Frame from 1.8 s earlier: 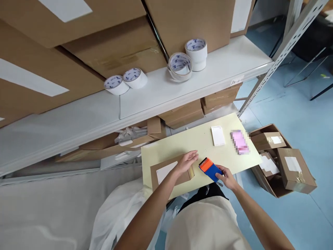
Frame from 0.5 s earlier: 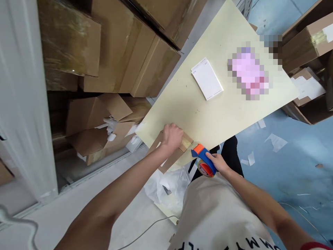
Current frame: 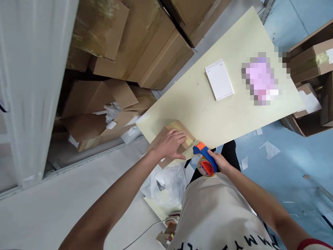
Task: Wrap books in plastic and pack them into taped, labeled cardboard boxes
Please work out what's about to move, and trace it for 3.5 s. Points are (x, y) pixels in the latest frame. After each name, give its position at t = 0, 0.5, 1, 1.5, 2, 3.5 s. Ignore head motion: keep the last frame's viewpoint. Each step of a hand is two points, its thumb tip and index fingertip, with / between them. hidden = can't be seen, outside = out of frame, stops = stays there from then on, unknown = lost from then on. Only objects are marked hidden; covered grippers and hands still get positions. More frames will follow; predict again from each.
blue and orange tape dispenser: (206, 160) (195, 128) (190, 129) (215, 160) (200, 134) (202, 135)
left hand: (187, 154)/(190, 140) (175, 121)/(171, 121) (178, 132)/(170, 119) (178, 130)/(169, 121) (160, 131)/(146, 126) (167, 127)/(157, 113)
right hand: (206, 150)/(205, 159) (193, 117)/(189, 123) (189, 129)/(188, 120) (221, 169)/(214, 149) (201, 141)/(198, 124) (210, 142)/(199, 127)

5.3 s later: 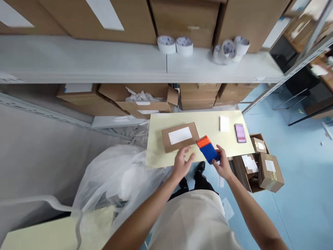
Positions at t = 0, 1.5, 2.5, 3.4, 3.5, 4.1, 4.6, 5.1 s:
small taped cardboard box: (180, 137) (180, 137) (188, 140) stops
white shipping label: (224, 124) (224, 124) (224, 124) (224, 124) (224, 124) (224, 124) (225, 124) (230, 119)
left hand: (194, 150)/(191, 144) (204, 72)/(192, 52) (175, 142)/(171, 135) (186, 148)/(183, 134) (187, 144)/(183, 135) (215, 134)/(213, 128) (218, 137)/(216, 135) (226, 125)/(222, 127)

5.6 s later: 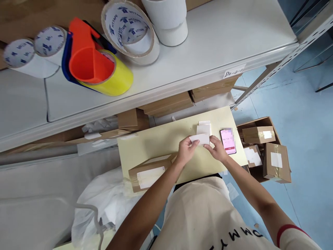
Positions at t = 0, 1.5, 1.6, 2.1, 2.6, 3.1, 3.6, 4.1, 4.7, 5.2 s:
white shipping label: (200, 140) (177, 158) (179, 166) (137, 218) outside outside outside (132, 249) (111, 199) (101, 238)
label backing paper: hidden hidden hidden hidden hidden hidden hidden (109, 232) (36, 236) (41, 161)
left hand: (198, 140)/(196, 137) (175, 143)/(177, 144) (170, 153)/(177, 150) (133, 234)/(141, 216) outside outside outside (123, 249)/(125, 249) (32, 235)/(38, 232) (36, 167)/(32, 154)
right hand: (204, 144)/(204, 145) (195, 161)/(197, 140) (186, 165)/(190, 144) (146, 219)/(150, 206) outside outside outside (146, 236)/(158, 225) (127, 220)/(144, 206) (107, 248)/(129, 229)

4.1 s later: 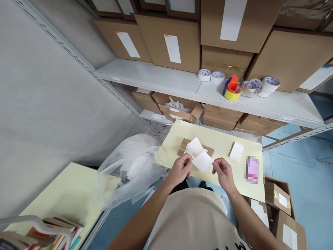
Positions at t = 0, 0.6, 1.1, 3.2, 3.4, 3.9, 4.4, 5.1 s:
white shipping label: (203, 162) (204, 134) (189, 149) (196, 153) stops
label backing paper: (194, 147) (145, 132) (164, 106) hidden hidden hidden hidden hidden
left hand: (195, 161)/(191, 165) (147, 130)/(146, 131) (163, 106)/(163, 101) (186, 150)/(183, 147) (185, 150)/(183, 146) (192, 159)/(196, 149) (191, 164)/(197, 152) unknown
right hand: (213, 161)/(213, 165) (208, 146)/(209, 151) (192, 153)/(194, 157) (201, 157)/(200, 156) (199, 159)/(199, 156) (193, 161)/(197, 150) (190, 163)/(196, 152) (194, 160)/(199, 150)

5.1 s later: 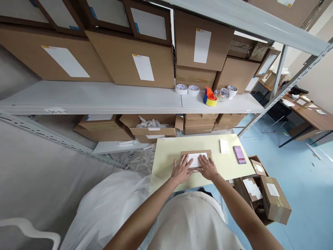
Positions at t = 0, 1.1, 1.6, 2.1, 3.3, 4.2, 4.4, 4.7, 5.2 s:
small taped cardboard box: (196, 160) (200, 163) (261, 166) (297, 173) (267, 172) hidden hidden hidden hidden
white shipping label: (197, 160) (200, 166) (256, 173) (286, 178) hidden hidden hidden hidden hidden
right hand: (198, 167)/(198, 157) (213, 162)/(214, 159) (274, 179)/(271, 177) (302, 192)/(306, 194) (240, 174)/(237, 170) (171, 205)/(168, 201) (153, 233)/(151, 228) outside outside

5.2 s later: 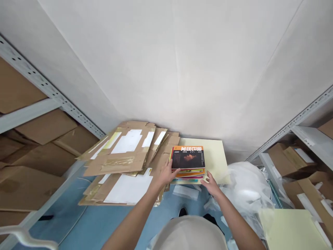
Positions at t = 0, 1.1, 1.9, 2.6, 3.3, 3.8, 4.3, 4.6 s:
black and orange book: (188, 158) (198, 166) (218, 190) outside outside outside outside outside
left hand: (178, 169)/(173, 161) (185, 172)/(183, 166) (208, 205)/(207, 200) outside outside outside outside outside
right hand: (201, 179)/(205, 171) (196, 177)/(199, 174) (227, 200)/(228, 192) outside outside outside outside outside

